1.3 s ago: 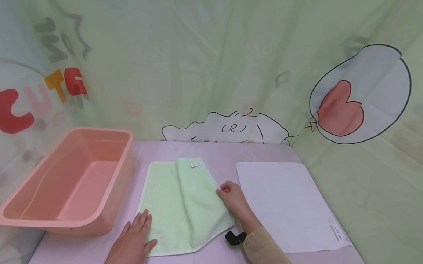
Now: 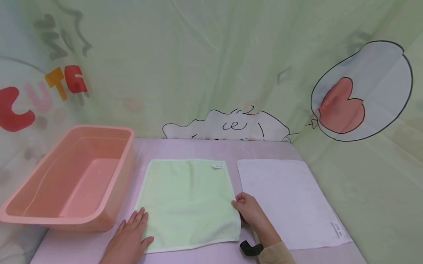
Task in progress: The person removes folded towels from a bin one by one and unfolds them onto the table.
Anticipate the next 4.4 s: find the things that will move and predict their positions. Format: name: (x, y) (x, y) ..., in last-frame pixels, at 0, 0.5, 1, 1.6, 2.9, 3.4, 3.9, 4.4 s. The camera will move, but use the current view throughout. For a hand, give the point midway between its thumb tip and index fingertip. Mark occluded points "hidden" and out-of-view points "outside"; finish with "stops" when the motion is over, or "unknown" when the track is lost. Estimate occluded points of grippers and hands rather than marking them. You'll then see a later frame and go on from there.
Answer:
left hand: (161, 225) (161, 226) (160, 222) (179, 193) (196, 178) (194, 176) (191, 172) (190, 171)
right hand: (243, 201) (244, 204) (251, 195) (229, 169) (204, 177) (206, 176) unknown

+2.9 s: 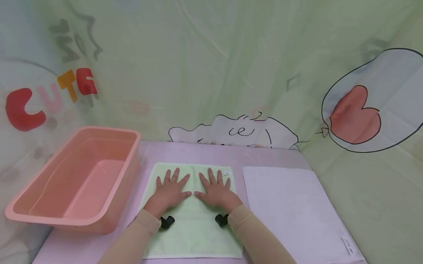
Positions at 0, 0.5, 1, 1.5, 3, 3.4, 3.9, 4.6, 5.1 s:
left hand: (199, 183) (198, 181) (195, 176) (194, 175) (189, 186) (186, 198) (191, 218) (187, 225) unknown

